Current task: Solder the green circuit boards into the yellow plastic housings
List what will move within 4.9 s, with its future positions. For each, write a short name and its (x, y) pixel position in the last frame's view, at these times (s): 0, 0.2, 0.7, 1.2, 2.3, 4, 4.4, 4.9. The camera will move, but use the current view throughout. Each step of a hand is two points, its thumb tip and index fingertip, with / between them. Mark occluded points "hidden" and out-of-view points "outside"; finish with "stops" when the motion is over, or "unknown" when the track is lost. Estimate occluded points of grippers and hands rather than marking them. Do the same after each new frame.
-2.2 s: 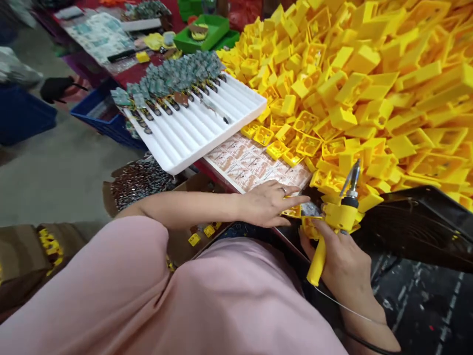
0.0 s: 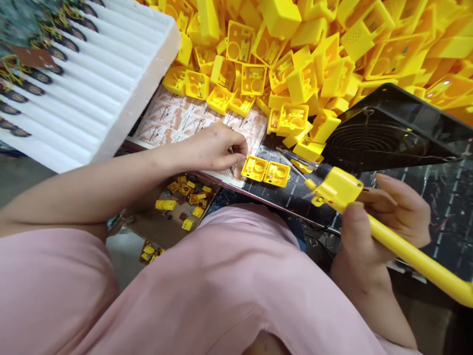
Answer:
yellow soldering gun: (347, 197) (306, 205) (292, 204) (311, 205) hidden (356, 209) (314, 211) (302, 201)
left hand: (239, 158)/(241, 160) (241, 156)/(242, 159) (243, 157)/(243, 159) (243, 158)/(243, 160) (247, 151)/(249, 147) (240, 169)/(238, 174) (242, 172)/(240, 174) (245, 171)/(240, 173)
right hand: (340, 200)/(380, 181) (295, 212)/(310, 205) (288, 211)/(297, 215) (300, 211)/(314, 205) unknown

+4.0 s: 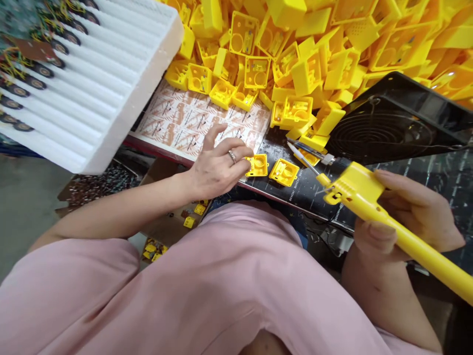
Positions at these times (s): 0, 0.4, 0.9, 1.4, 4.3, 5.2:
yellow soldering gun: (362, 197) (319, 201) (307, 192) (332, 188) (368, 191) (345, 184)
yellow plastic housing: (256, 166) (257, 165) (258, 164) (258, 166) (255, 166) (267, 169)
left hand: (243, 163)/(241, 168) (245, 165)/(243, 168) (248, 165)/(243, 167) (246, 165)/(243, 167) (243, 162)/(242, 169) (253, 158)/(251, 163)
right hand: (363, 221)/(388, 178) (311, 209)/(321, 187) (302, 204)/(317, 207) (329, 211)/(327, 202) (408, 211)/(393, 166) (318, 221)/(320, 181)

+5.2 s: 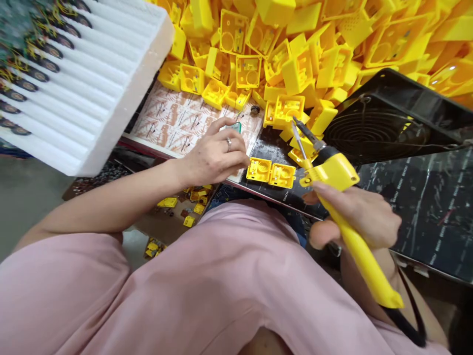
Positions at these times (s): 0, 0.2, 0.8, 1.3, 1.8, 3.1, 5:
yellow soldering gun: (334, 185) (303, 169) (321, 172) (308, 215) hidden hidden hidden
left hand: (246, 159)/(245, 164) (243, 161)/(242, 168) (245, 163)/(241, 170) (245, 163)/(240, 166) (247, 161)/(240, 168) (240, 111)/(232, 110) (269, 162)/(264, 162)
right hand: (307, 223)/(309, 183) (275, 189)/(275, 177) (279, 202)/(288, 175) (300, 224)/(309, 213) unknown

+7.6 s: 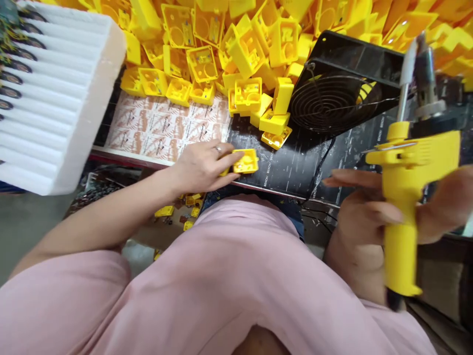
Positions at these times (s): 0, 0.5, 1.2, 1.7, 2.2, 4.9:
yellow soldering gun: hidden (405, 169) (308, 120) (277, 124) (285, 141) (286, 139)
yellow plastic housing: hidden hidden hidden (220, 152) (235, 143) (226, 157)
yellow plastic housing: (276, 137) (276, 137) (276, 137) (263, 149) (263, 163) (253, 161)
left hand: (235, 176)/(239, 156) (280, 147)/(284, 145) (211, 125)/(215, 113) (213, 155)/(228, 140) (234, 161)/(224, 138) (6, 41)/(34, 36)

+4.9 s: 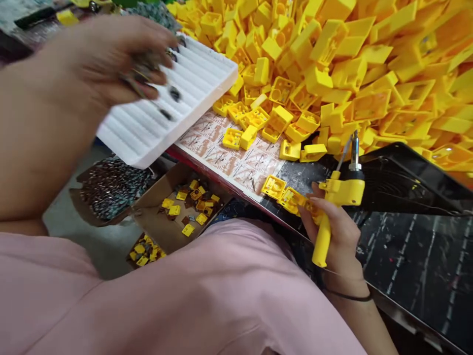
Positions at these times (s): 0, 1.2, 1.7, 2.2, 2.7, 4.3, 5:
yellow soldering gun: (338, 197) (326, 186) (291, 176) (332, 202) hidden (378, 228) (309, 220)
green circuit board with wires: (144, 71) (243, 157) (242, 161) (241, 165) (240, 164) hidden hidden
left hand: (185, 68)/(188, 63) (245, 170)/(249, 162) (251, 171)/(257, 170) (251, 169)/(254, 169) (249, 166)/(253, 164) (260, 173)/(261, 177) (264, 174)/(259, 176)
right hand: (301, 207)/(306, 197) (285, 200)/(295, 190) (269, 194)/(271, 182) (297, 209)/(302, 212) unknown

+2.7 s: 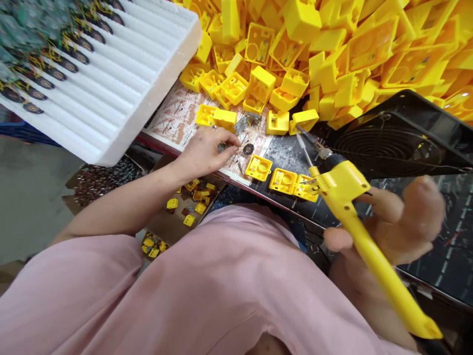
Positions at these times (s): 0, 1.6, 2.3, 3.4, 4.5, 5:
yellow soldering gun: hidden (376, 199) (301, 198) (321, 199) (294, 208) (319, 197)
left hand: (233, 148)/(238, 145) (244, 154)/(247, 159) (250, 154)/(246, 158) (245, 160)/(241, 162) (245, 165)/(240, 168) (244, 166)/(239, 167)

